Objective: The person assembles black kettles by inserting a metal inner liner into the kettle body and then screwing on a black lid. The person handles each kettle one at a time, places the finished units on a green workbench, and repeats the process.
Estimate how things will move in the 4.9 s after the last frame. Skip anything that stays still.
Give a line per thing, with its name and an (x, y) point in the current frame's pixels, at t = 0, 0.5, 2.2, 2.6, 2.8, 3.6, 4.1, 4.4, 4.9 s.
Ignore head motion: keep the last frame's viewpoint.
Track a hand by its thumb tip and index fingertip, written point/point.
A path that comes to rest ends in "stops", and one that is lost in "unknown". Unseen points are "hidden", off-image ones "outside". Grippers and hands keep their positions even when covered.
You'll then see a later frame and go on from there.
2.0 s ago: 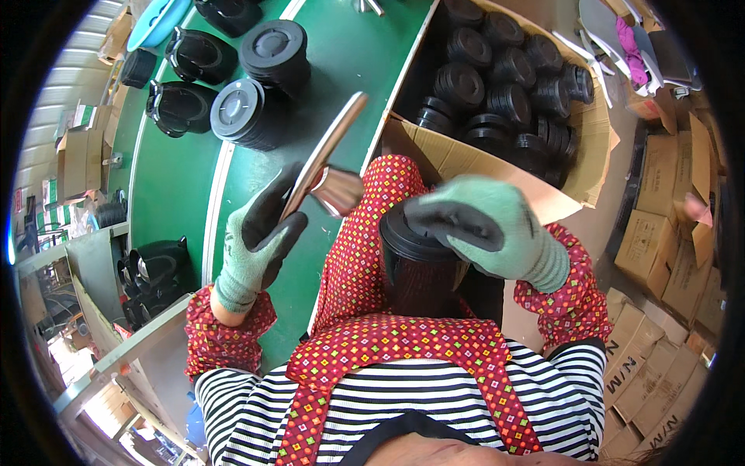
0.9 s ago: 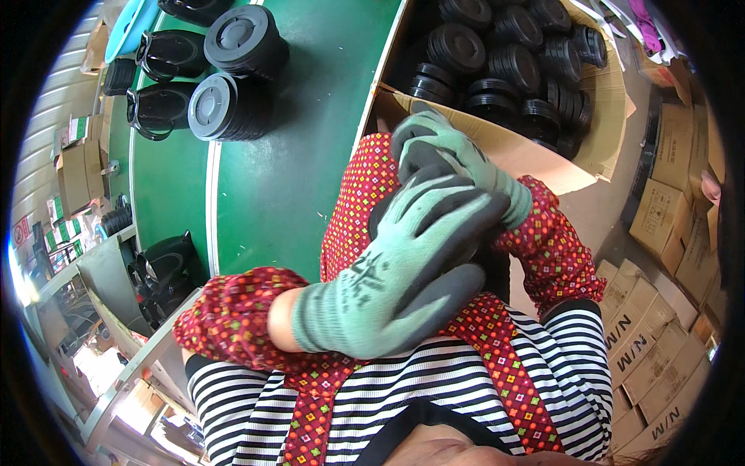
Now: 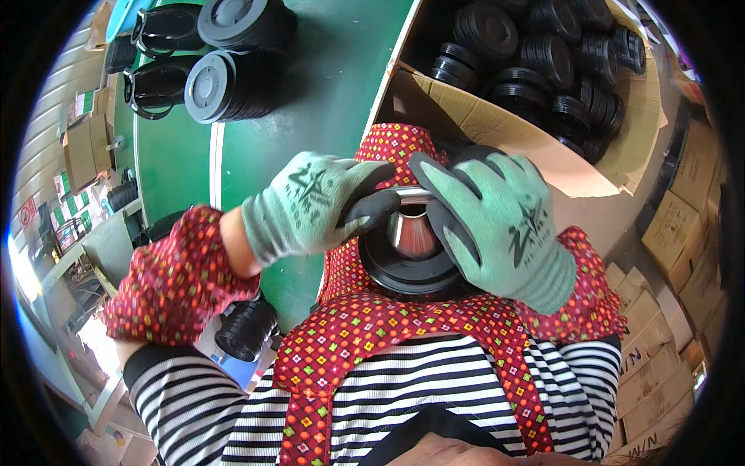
metal T-handle wrench: (411, 217) (448, 188) hidden (450, 187) (457, 166) (441, 157) (437, 173) (435, 181) (432, 171)
round black screw cap: (412, 259) (437, 227) hidden (427, 203) (429, 181) (407, 185) (427, 205) (437, 215) (422, 196)
left hand: (377, 215)/(389, 171) (416, 165)/(444, 128) (493, 243)/(543, 191) (502, 308)/(541, 264) (472, 311)/(532, 250) (486, 261)/(538, 183) (468, 216)/(483, 109) (415, 142)/(416, 126) (485, 167)/(475, 88)
right hand: (448, 216)/(424, 158) (476, 202)/(469, 144) (403, 167)/(374, 188) (433, 166)/(427, 169) (443, 144)/(443, 146) (435, 163)/(419, 137) (422, 162)/(414, 133) (439, 163)/(461, 144) (433, 136)/(418, 104)

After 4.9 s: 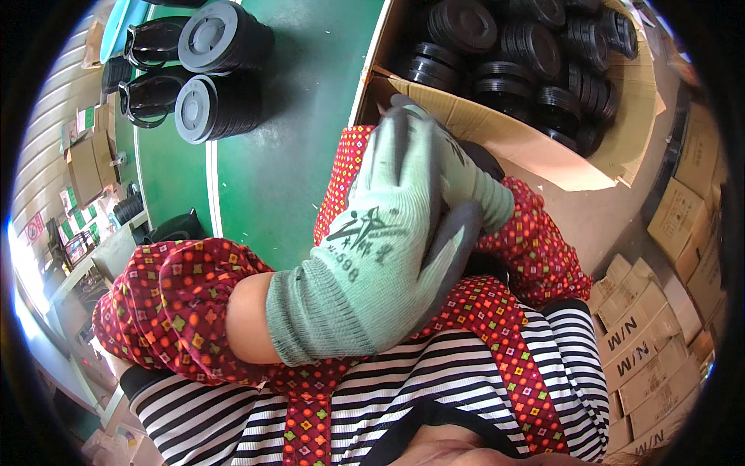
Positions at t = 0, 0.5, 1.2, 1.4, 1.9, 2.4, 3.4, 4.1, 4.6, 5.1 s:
metal T-handle wrench: (397, 208) (391, 198) (403, 202) (411, 193) (291, 128) (287, 149) stops
black kettle body: hidden hidden hidden hidden (402, 247) (397, 151) (167, 115) stops
black kettle body: hidden hidden hidden hidden (168, 237) (168, 237) (168, 237) (168, 249) (291, 225) (244, 231)
round black screw cap: (386, 236) (366, 218) (402, 234) (403, 244) (409, 205) (437, 85) hidden hidden hidden hidden
left hand: (440, 213)/(426, 122) (462, 327)/(503, 259) (363, 240)/(369, 170) (363, 210)/(376, 169) (284, 163)/(270, 149) (324, 247)/(281, 198) (187, 171)/(152, 197) (212, 262)/(193, 265) (266, 239)/(212, 195) (252, 234)/(255, 200)
right hand: (401, 164)/(384, 130) (397, 190)/(381, 162) (409, 237)/(421, 172) (404, 230)/(437, 181) (432, 274)/(424, 191) (444, 95)/(421, 89) (335, 181)/(320, 164) (214, 217)/(213, 161) (363, 186)/(330, 165) (221, 141)/(187, 103)

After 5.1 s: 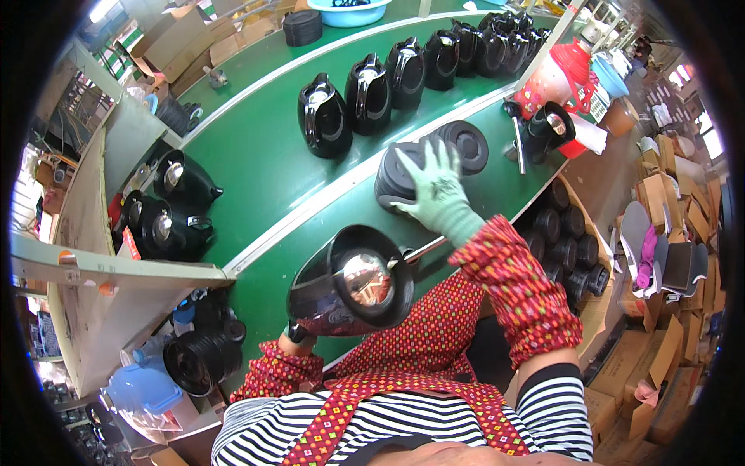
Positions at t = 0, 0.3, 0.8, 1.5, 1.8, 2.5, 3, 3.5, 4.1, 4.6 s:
black kettle body: (349, 283) (339, 283) (394, 308) (470, 356) (488, 378) (463, 361) (441, 352) (494, 364) (527, 353) (514, 363)
round black screw cap: (464, 146) (464, 146) (453, 292) (514, 347) (514, 357) (521, 389) (525, 403) (538, 377) hidden hidden
left hand: (344, 290)/(356, 265) (347, 299)/(351, 268) (386, 303)/(408, 273) (431, 335)/(424, 264) (443, 352)/(487, 313) (436, 348)/(446, 297) (437, 361)/(458, 326) (438, 315)/(452, 290) (479, 406)/(528, 355) (488, 396)/(509, 367)
right hand: (387, 202)/(398, 150) (375, 184)/(376, 140) (442, 337)/(460, 258) (525, 363)/(516, 316) (545, 351)/(516, 306) (548, 410)/(550, 340) (491, 452)/(542, 392) (547, 393)/(563, 344) (510, 349)/(527, 324) (516, 356)/(523, 323)

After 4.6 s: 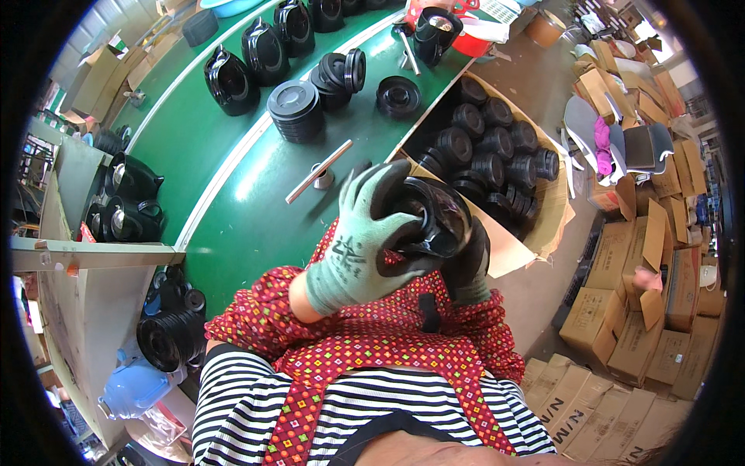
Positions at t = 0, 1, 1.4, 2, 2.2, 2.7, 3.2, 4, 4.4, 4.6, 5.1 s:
metal T-handle wrench: (320, 175) (320, 175) (322, 170) (418, 155) (447, 177) (444, 180) (426, 207) (430, 184) (430, 198) (404, 187) (358, 169)
black kettle body: (433, 219) (412, 235) (422, 273) (443, 222) (443, 222) (443, 222) (443, 222) (443, 222) (443, 222) (436, 223) (421, 226)
round black screw cap: hidden hidden (423, 222) (442, 192) (448, 203) (416, 209) (393, 227) (423, 234) (415, 240) (410, 234) (419, 218)
left hand: (422, 269)/(423, 221) (408, 271)/(377, 200) (307, 205)/(298, 156) (375, 182)/(388, 147) (422, 207)/(432, 165) (503, 245)/(512, 218) (451, 309)/(456, 289) (408, 203)/(420, 153) (383, 222)/(402, 205) (423, 223)/(441, 209) (325, 188)/(321, 181)
right hand: (447, 225)/(445, 192) (458, 231)/(443, 218) (409, 231)/(425, 212) (450, 174)/(444, 142) (424, 177)/(419, 168) (416, 203)/(404, 202) (400, 209)/(390, 200) (404, 230)/(406, 192) (422, 231)/(430, 190) (452, 227)/(459, 214) (432, 271)/(432, 206)

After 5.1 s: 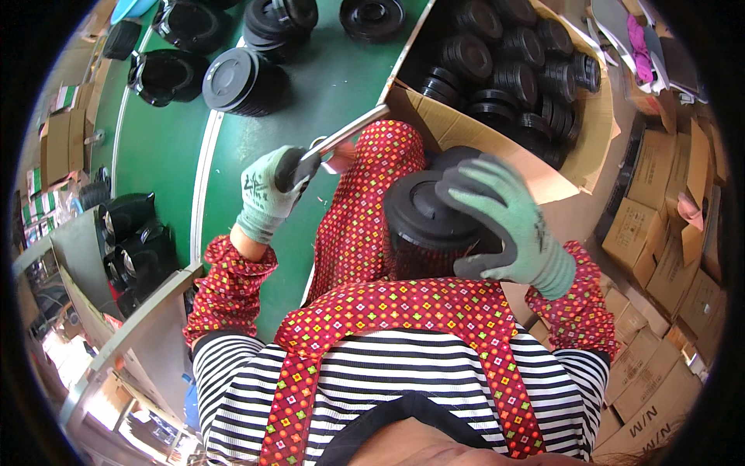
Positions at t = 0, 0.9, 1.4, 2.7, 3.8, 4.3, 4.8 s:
metal T-handle wrench: (340, 144) (215, 266) stops
black kettle body: (428, 250) (180, 175) (157, 111) stops
black kettle body: (128, 214) (128, 214) (128, 214) (364, 168) (319, 190) (333, 169) (369, 188)
round black screw cap: (293, 10) (293, 10) (293, 10) (293, 10) (269, 21) (269, 130) (402, 298)
left hand: (312, 165)/(305, 158) (187, 215)/(199, 194) (165, 121)/(149, 140) (245, 209)/(206, 164) (289, 194)/(287, 168) (299, 195)/(301, 168) (325, 214)/(329, 188)
right hand: (454, 272)/(447, 189) (342, 126)/(337, 112) (358, 168)/(353, 143) (418, 158)/(380, 144) (283, 51)/(265, 11) (322, 155)/(305, 52) (413, 312)/(405, 192)

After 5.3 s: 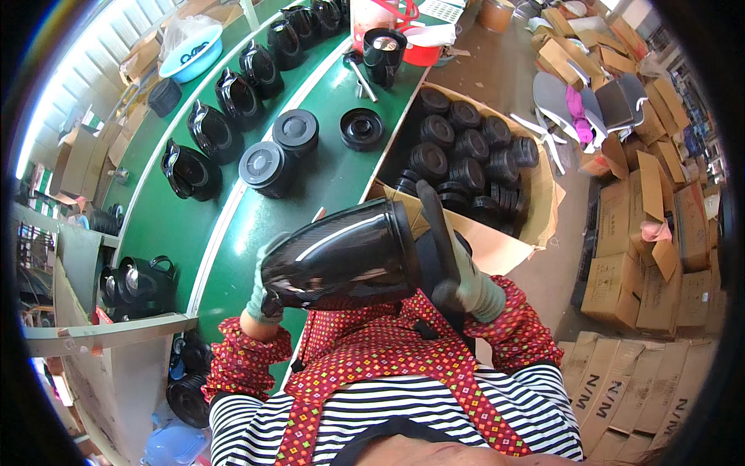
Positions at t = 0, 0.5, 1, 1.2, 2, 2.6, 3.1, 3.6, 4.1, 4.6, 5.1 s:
metal T-handle wrench: (319, 216) (319, 216) (319, 216) (319, 216) (319, 216) (319, 216) (319, 216) (308, 241) (380, 191) (408, 183) (415, 190)
black kettle body: (338, 257) (348, 265) (340, 268) (343, 286) (354, 274) (369, 264) (391, 250) (404, 295) (404, 258) hidden hidden
round black screw cap: (417, 247) (441, 262) (420, 266) (409, 285) hidden hidden hidden (405, 252) (401, 233) (387, 219) (395, 235)
left hand: (319, 283)/(307, 235) (328, 272)/(323, 239) (347, 281)/(353, 233) (361, 296)/(371, 251) (339, 258)/(333, 200) (365, 305)/(374, 267) (365, 286)/(345, 251) (299, 270)/(290, 230) (347, 239)/(354, 197) (448, 280)/(471, 243) (478, 292)/(496, 254)
right hand: (436, 237)/(401, 192) (463, 277)/(431, 200) (427, 327)/(409, 234) (410, 346)/(383, 293) (379, 307)/(350, 258) (400, 295)/(375, 266) (449, 254)/(449, 231) (401, 270)/(404, 241) (412, 224)/(395, 192) (387, 233)/(376, 218) (395, 219)/(389, 242)

